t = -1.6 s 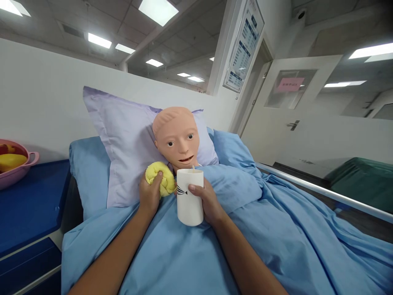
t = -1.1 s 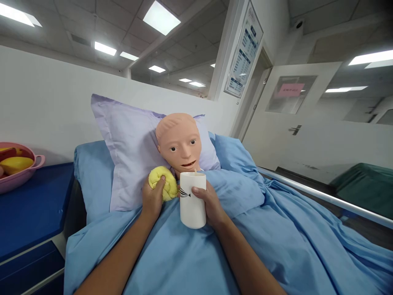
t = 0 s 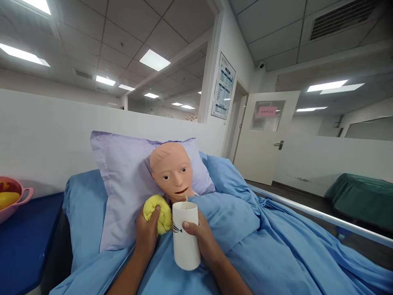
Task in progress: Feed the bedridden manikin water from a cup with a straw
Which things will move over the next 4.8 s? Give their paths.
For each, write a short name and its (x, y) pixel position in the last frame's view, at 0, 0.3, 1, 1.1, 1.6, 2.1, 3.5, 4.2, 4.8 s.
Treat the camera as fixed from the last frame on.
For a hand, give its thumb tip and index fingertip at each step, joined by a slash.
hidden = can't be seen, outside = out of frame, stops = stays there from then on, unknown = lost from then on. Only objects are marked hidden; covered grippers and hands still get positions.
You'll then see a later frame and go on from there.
white cup with straw: (186, 235) (185, 236) (185, 239) (185, 238) (187, 237) (187, 237) (202, 225) stops
yellow cloth: (158, 213) (157, 213) (157, 213) (157, 213) (157, 213) (157, 212) (186, 198) (190, 194) (190, 208)
left hand: (160, 204)/(157, 203) (160, 204)/(158, 203) (161, 204)/(159, 204) (161, 204)/(159, 204) (161, 205)/(159, 203) (161, 205)/(158, 203) (191, 203)/(198, 194) (198, 199)/(204, 193) (194, 211)/(200, 205)
right hand: (182, 222)/(178, 211) (180, 224)/(177, 212) (178, 229)/(176, 215) (179, 228)/(176, 214) (181, 224)/(177, 213) (182, 224)/(177, 212) (206, 208)/(205, 202) stops

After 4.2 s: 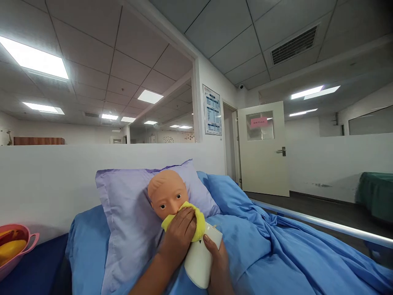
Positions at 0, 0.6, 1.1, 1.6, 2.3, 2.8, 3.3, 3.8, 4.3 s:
yellow cloth: (186, 221) (185, 237) (182, 232) (189, 225) (177, 238) (182, 227) (189, 224) (173, 243) outside
left hand: (194, 226)/(199, 218) (189, 239)/(195, 232) (191, 237)/(194, 227) (192, 233)/(199, 225) (186, 246)/(192, 236) (192, 233)/(196, 224) (198, 232)/(203, 224) (183, 247)/(188, 250) outside

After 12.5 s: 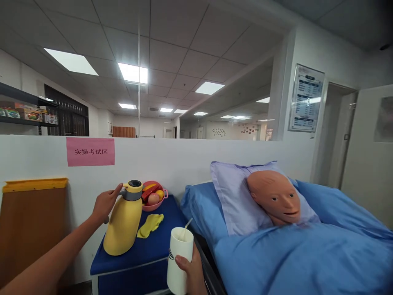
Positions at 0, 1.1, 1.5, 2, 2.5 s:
white cup with straw: (180, 261) outside outside outside outside
yellow thermos jug with gray handle: (124, 220) (143, 258) outside outside outside
right hand: (176, 257)/(178, 239) outside outside outside outside

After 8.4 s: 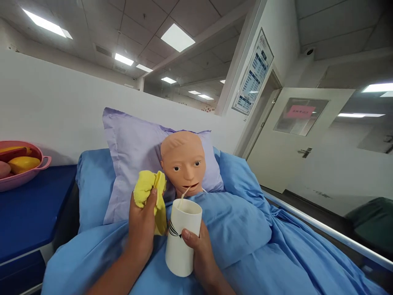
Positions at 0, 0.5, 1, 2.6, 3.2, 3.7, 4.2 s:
white cup with straw: (183, 238) (184, 236) (190, 232) (189, 235) (189, 236) (196, 241) (211, 230)
yellow cloth: (152, 197) (153, 211) (152, 212) (150, 212) (153, 215) (166, 207) (199, 198)
left hand: (156, 189)/(150, 183) (156, 203)/(151, 196) (157, 203)/(151, 195) (166, 210)/(149, 196) (159, 207)/(152, 198) (168, 210)/(164, 195) (195, 202)/(207, 192)
right hand: (183, 230)/(178, 215) (184, 230)/(177, 215) (189, 221)/(185, 214) (185, 225)/(182, 215) (184, 226)/(181, 216) (187, 239)/(194, 214) (211, 217)/(213, 207)

